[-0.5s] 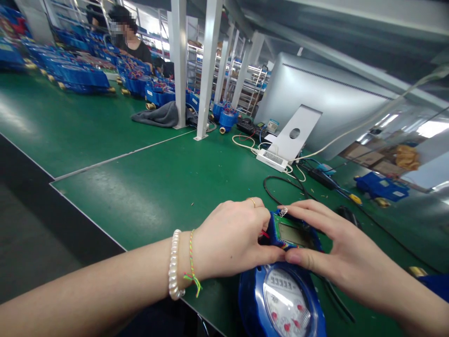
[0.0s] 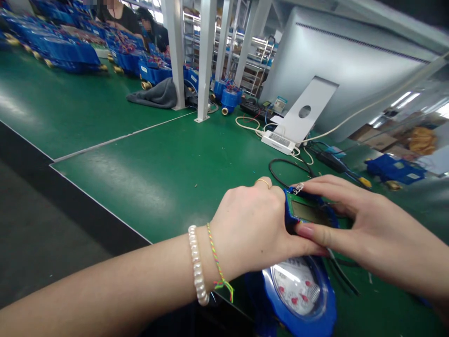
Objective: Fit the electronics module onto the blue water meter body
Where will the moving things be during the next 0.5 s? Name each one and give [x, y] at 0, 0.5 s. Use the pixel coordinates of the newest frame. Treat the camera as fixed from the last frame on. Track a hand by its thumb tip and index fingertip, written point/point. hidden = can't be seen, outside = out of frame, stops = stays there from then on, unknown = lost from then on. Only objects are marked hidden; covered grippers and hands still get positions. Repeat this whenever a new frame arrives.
left hand: [331, 243]/[279, 211] [300, 223]/[277, 215]

